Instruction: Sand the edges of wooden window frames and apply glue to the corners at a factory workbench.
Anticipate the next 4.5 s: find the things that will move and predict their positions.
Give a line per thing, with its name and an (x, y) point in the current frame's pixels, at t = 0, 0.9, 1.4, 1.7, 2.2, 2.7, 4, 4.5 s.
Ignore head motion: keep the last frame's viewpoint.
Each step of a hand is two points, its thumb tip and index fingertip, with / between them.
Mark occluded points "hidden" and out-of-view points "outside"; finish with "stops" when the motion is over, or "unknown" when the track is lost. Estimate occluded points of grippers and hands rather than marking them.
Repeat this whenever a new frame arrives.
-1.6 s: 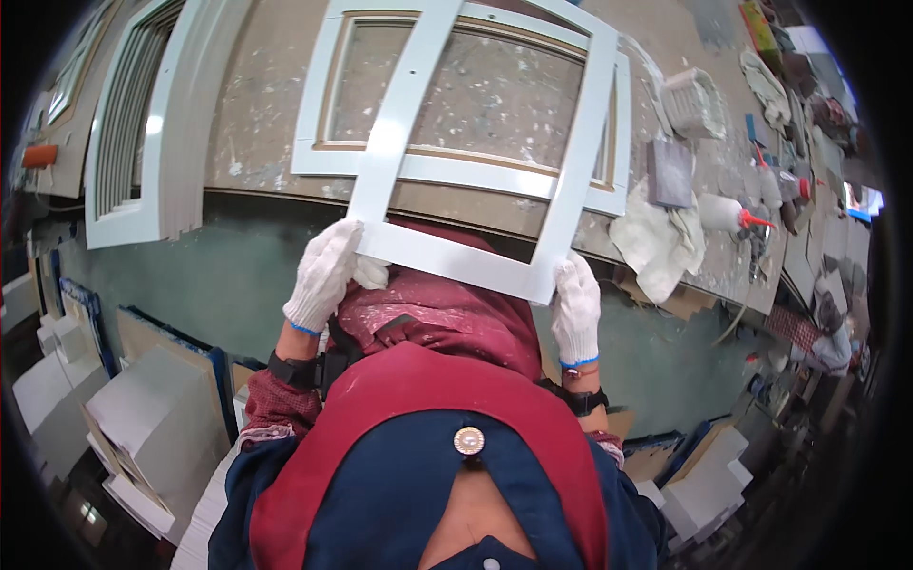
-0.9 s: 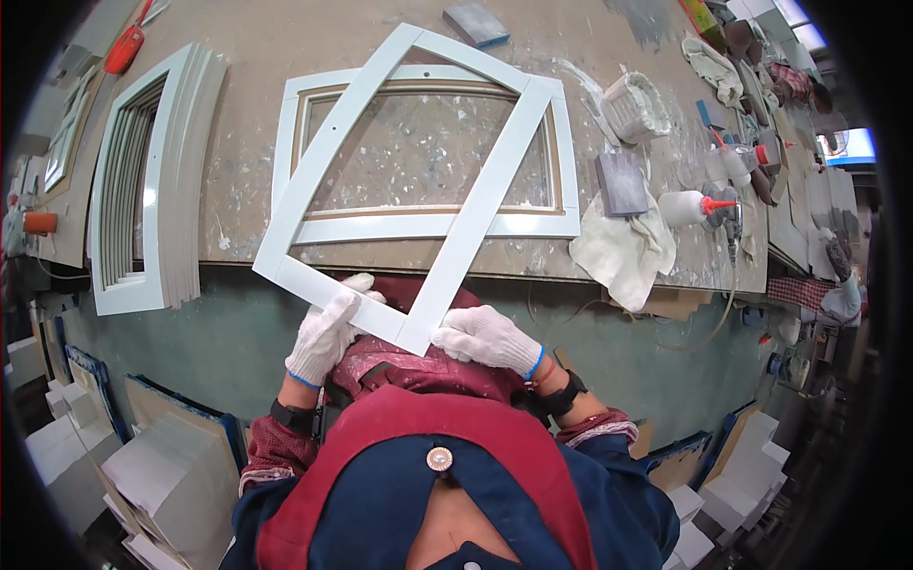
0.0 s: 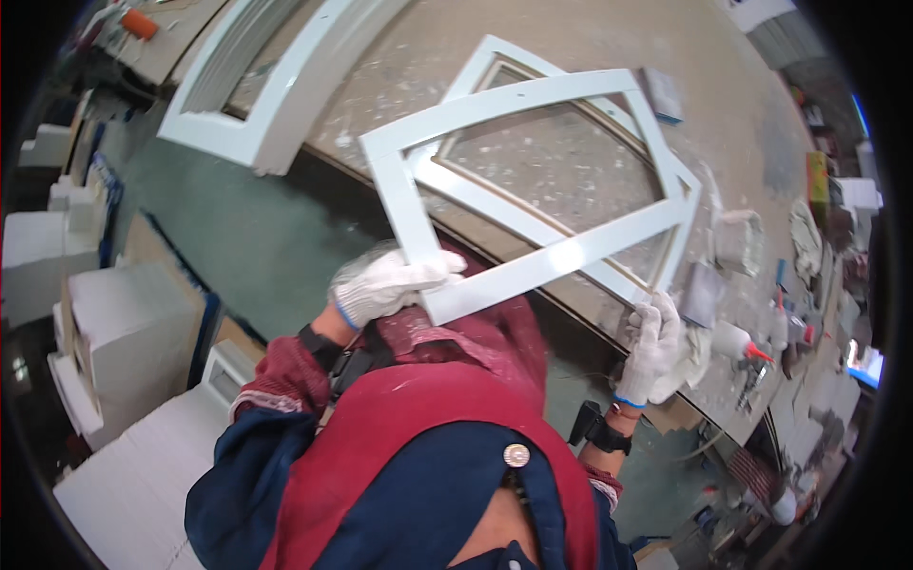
white wooden window frame: (539, 174) (561, 153) stops
gray and blue sanding sponge: (702, 295) (695, 259) (495, 271) (479, 247) (496, 257) (496, 269) (469, 235) (451, 197)
left hand: (434, 269)/(450, 262) (472, 263)/(460, 242) (439, 219)/(445, 174) (426, 210)/(438, 171) (341, 214)/(335, 181) (472, 144)/(476, 116) (474, 143)/(476, 121) (473, 135)/(475, 114)
right hand: (650, 306)/(653, 292) (674, 265)/(706, 235) (496, 311)/(483, 266) (484, 293)/(472, 246) (500, 302)/(488, 258) (493, 305)/(484, 258) (466, 278)/(456, 230) (455, 251)/(440, 198)

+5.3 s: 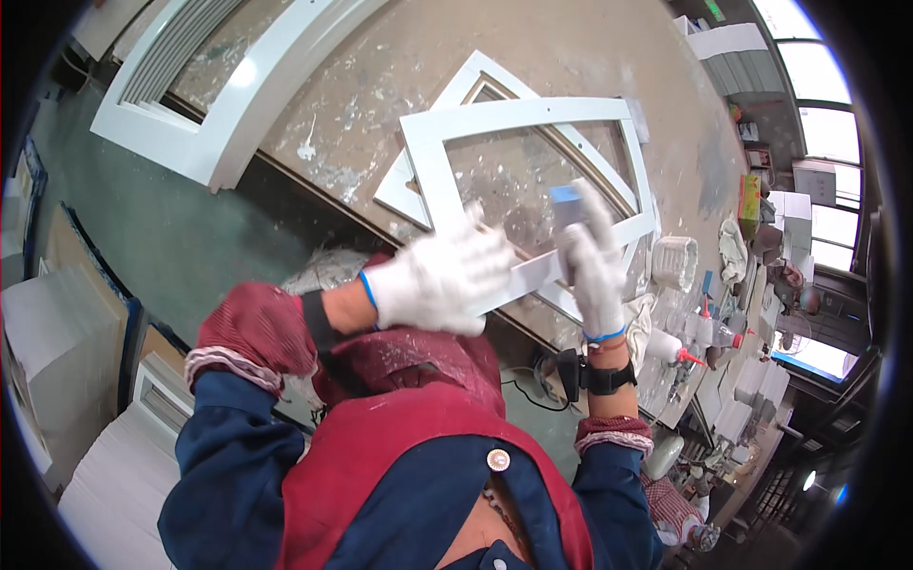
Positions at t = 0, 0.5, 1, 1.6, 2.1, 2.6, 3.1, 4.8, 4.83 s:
white wooden window frame: (539, 192) (539, 181) (551, 183) (538, 186) (526, 183) (536, 205) (526, 209) (532, 198) (539, 202)
gray and blue sanding sponge: (568, 214) (426, 220) (540, 259) (622, 292) (606, 246) (620, 270) (624, 286) (640, 280) (640, 280)
left hand: (471, 320)/(506, 267) (497, 299)/(508, 260) (480, 321)/(510, 285) (395, 270)/(437, 210) (503, 279)/(518, 229) (465, 265)/(506, 230) (483, 308)/(542, 292) (442, 303)/(489, 275) (456, 320)/(502, 291)
right hand: (569, 227)/(578, 188) (436, 263)/(419, 207) (414, 109)/(413, 71) (633, 287)/(653, 274) (597, 252)/(627, 234) (622, 272)/(643, 263) (619, 295)/(647, 276) (652, 333)/(666, 347) (652, 334)/(667, 346)

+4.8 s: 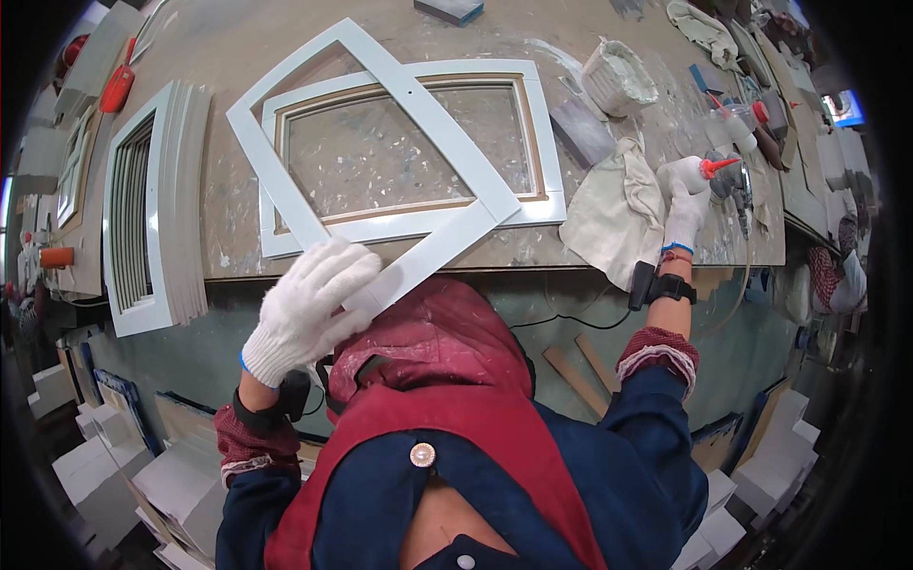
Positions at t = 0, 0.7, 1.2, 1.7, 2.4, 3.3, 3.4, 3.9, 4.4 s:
white glue bottle with red nozzle: (686, 174) (560, 289) (558, 284) (555, 274) (553, 268) (549, 271) (551, 273) (550, 270) (558, 279)
left hand: (353, 311)/(365, 264) (578, 292)/(577, 261) (558, 249)/(574, 256) (553, 242)/(570, 246) (547, 234)/(570, 237) (546, 241)/(569, 242) (549, 242)/(571, 245) (546, 238)/(570, 241) (551, 248)/(577, 253)
right hand: (669, 171)/(698, 173) (554, 326)/(584, 255) (540, 312)/(621, 262) (544, 300)/(608, 247) (546, 292)/(597, 235) (551, 296)/(590, 238) (555, 297)/(591, 239) (550, 293)/(587, 239) (558, 301)/(587, 241)

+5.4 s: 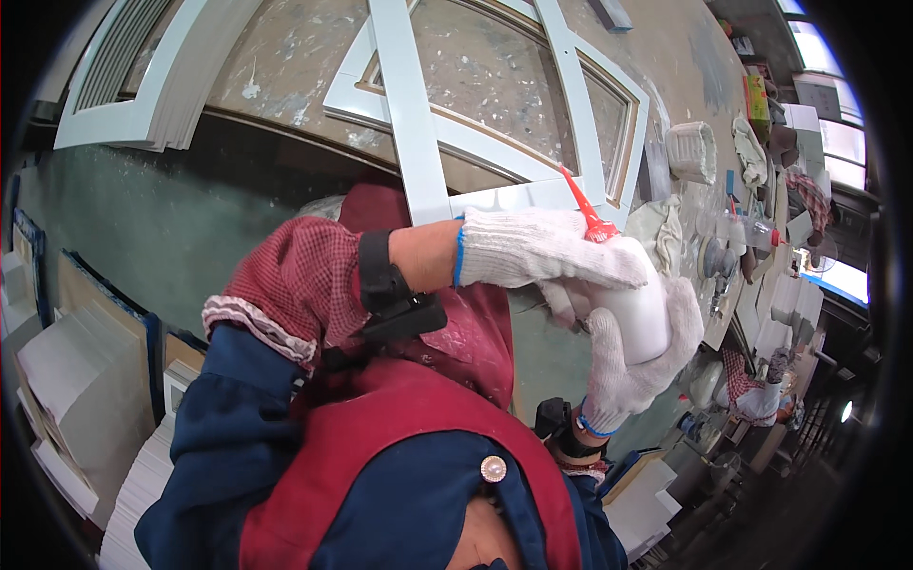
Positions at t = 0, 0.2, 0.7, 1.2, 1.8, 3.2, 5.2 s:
white wooden window frame: (485, 74) (485, 74) (485, 74) (485, 74) (485, 74) (485, 74) (508, 67)
white glue bottle with red nozzle: (629, 295) (578, 317) (527, 311) (522, 306) (520, 306) (585, 308) (703, 270)
off-white wiping cloth: (656, 235) (656, 235) (656, 235) (656, 235) (656, 235) (656, 235) (566, 207)
left hand: (627, 272)/(604, 296) (572, 310)/(550, 326) (525, 299)/(534, 306) (520, 291)/(533, 298) (518, 292)/(534, 304) (534, 343)/(561, 270) (459, 69)/(476, 55)
right hand: (599, 320)/(682, 290) (549, 346)/(640, 307) (504, 345)/(581, 300) (499, 339)/(576, 293) (505, 338)/(570, 288) (549, 327)/(601, 283) (495, 219)/(478, 176)

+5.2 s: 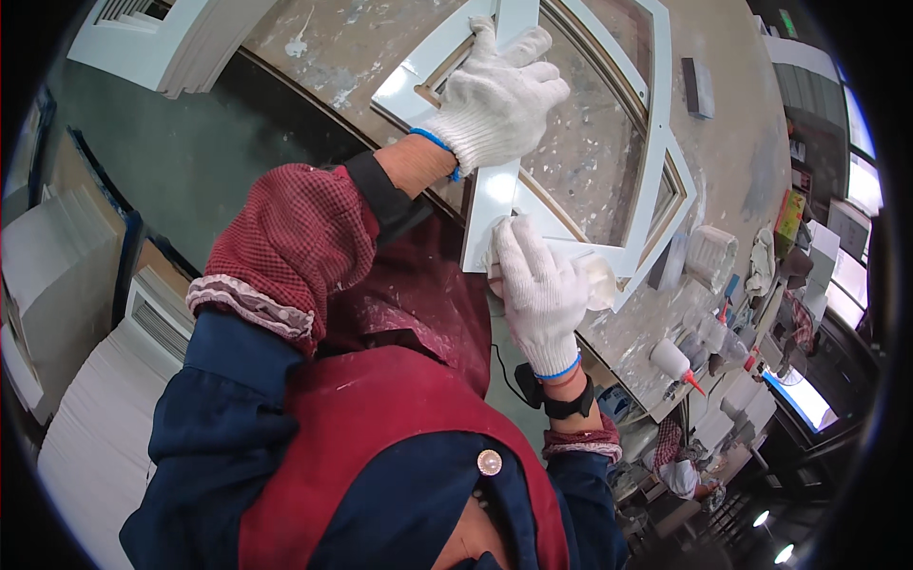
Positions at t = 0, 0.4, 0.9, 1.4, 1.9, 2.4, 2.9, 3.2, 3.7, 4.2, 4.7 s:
white wooden window frame: (585, 121) (585, 118) (582, 122) (591, 128) (584, 139) (588, 136) (584, 146) (589, 143) (593, 145) (587, 141) (582, 119)
off-white wiping cloth: (578, 279) (576, 287) (568, 305) (523, 296) (517, 312) (577, 298) (570, 302) (574, 346) (574, 298) (574, 331) (571, 296)
left hand: (533, 99)/(557, 91) (525, 124)/(531, 118) (537, 90)/(557, 78) (541, 94)/(561, 90) (530, 92)/(553, 85) (527, 91)/(554, 86) (524, 90)/(550, 83) (532, 90)/(554, 85) (528, 89)/(556, 86) (527, 89)/(553, 87) (525, 96)/(544, 96)
right hand: (507, 268)/(508, 224) (512, 279)/(509, 230) (502, 302)/(495, 269) (516, 281)/(526, 262) (482, 309)/(487, 308) (627, 254)/(630, 250) (616, 264)/(620, 259) (618, 315)/(619, 317) (629, 238)/(633, 246) (623, 314)/(627, 317) (610, 247)/(617, 253)

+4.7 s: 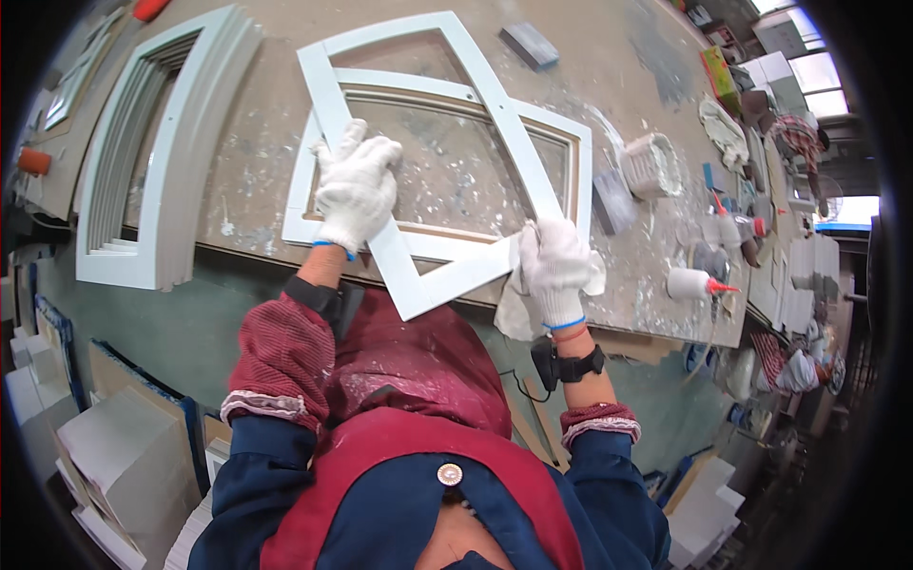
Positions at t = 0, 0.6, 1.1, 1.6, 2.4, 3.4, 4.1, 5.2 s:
white wooden window frame: (425, 154) (434, 158) (439, 158) (441, 158) (429, 147) (436, 145) (423, 170) (136, 149)
off-white wiping cloth: (535, 289) (542, 279) (497, 291) (445, 323) (524, 269) (552, 310) (630, 265) (630, 265)
left hand: (381, 169)/(393, 159) (369, 168)/(384, 151) (376, 161)/(387, 145) (376, 158)/(387, 142) (381, 163)/(394, 153) (388, 170)/(398, 163) (322, 290)/(316, 287) (122, 307)/(135, 266)
right hand: (531, 228)/(541, 228) (552, 235)/(573, 218) (488, 258)/(515, 236) (414, 323)/(422, 285) (579, 246)/(593, 228) (592, 295)/(595, 269) (540, 232)/(553, 200) (307, 195)/(294, 166)

